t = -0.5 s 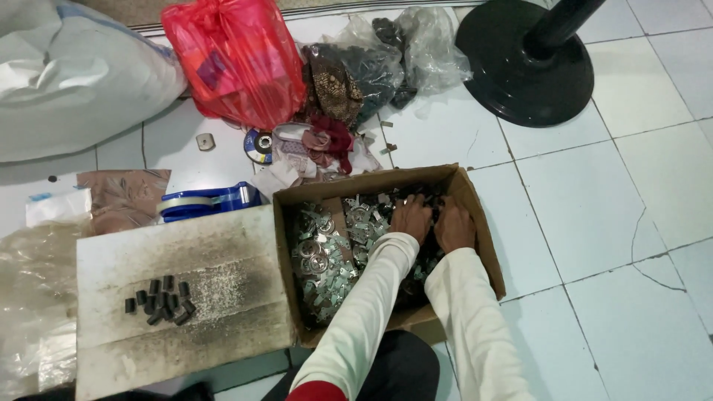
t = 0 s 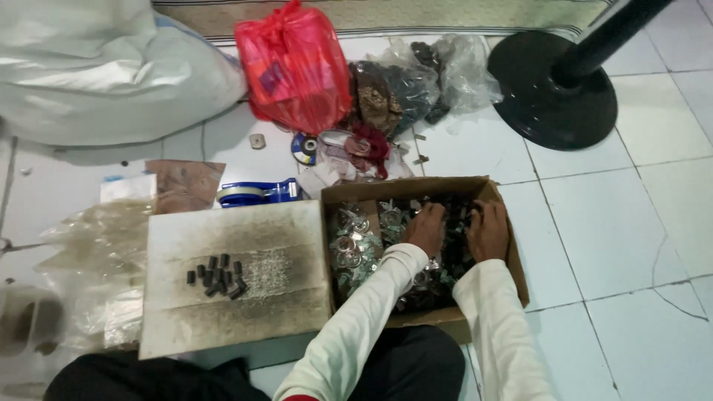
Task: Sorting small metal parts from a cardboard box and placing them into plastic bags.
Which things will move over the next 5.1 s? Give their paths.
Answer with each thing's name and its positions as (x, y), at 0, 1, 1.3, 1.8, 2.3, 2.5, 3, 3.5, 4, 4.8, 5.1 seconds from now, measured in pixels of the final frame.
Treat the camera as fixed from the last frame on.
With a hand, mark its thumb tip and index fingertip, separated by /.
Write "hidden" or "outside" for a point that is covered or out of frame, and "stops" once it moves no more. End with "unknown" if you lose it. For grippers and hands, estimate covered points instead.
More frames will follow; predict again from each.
pile of small black metal parts: (217, 277) (245, 267) (244, 268) (220, 277) (220, 277) (220, 277) (220, 277) (220, 277) (222, 273) (218, 279) (218, 279)
small black metal part: hidden hidden hidden hidden hidden hidden (431, 217) (272, 276) (230, 283) hidden hidden
small black metal part: hidden hidden hidden hidden hidden hidden (460, 216) (364, 254) (248, 284) hidden hidden
left hand: (441, 226)/(441, 217) (260, 266)/(258, 254) (255, 271)/(250, 257) (357, 246)/(359, 237) (438, 231)/(439, 226) (434, 234)/(435, 231) (430, 237)/(439, 223) (277, 285)/(277, 270) (235, 292)/(229, 276) (290, 275)/(287, 261) (409, 246)/(413, 239)
right hand: (476, 208)/(477, 202) (263, 271)/(255, 255) (256, 278)/(249, 255) (446, 225)/(446, 217) (451, 223)/(458, 230) (456, 229)/(458, 242) (464, 219)/(459, 212) (358, 264)/(362, 244) (250, 293)/(245, 277) (377, 246)/(376, 236) (468, 231)/(469, 230)

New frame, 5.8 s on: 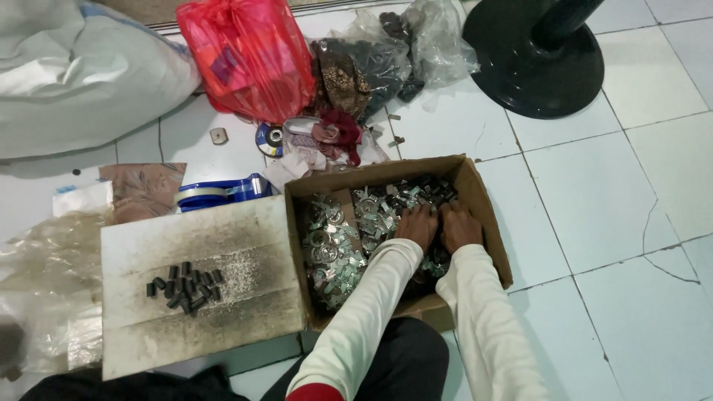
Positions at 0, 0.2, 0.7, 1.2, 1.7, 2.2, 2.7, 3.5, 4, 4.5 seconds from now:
pile of small black metal parts: (186, 287) (186, 287) (186, 287) (180, 282) (182, 282) (188, 280) (188, 280) (188, 280) (188, 280) (217, 264)
small black metal part: hidden (425, 203) (327, 242) (174, 290) hidden hidden hidden hidden hidden hidden
small black metal part: hidden (452, 207) (363, 226) (207, 289) hidden hidden hidden hidden hidden hidden
small black metal part: hidden hidden hidden hidden hidden hidden hidden (410, 218) (220, 250) hidden
small black metal part: hidden hidden hidden hidden hidden hidden hidden (460, 206) (262, 252) (228, 260)
left hand: (429, 223)/(434, 216) (430, 225)/(430, 212) (329, 247)/(331, 232) (180, 293)/(175, 286) (172, 291)/(170, 284) (308, 256)/(311, 244) (431, 229)/(436, 217) (407, 222)/(413, 212) (227, 254)/(223, 243) (214, 251)/(215, 249)
right hand: (445, 226)/(443, 208) (447, 209)/(451, 203) (357, 234)/(362, 214) (207, 296)/(199, 281) (170, 313)/(162, 288) (403, 227)/(397, 216) (456, 220)/(449, 215) (458, 211)/(460, 196) (260, 263)/(251, 246) (232, 268)/(219, 252)

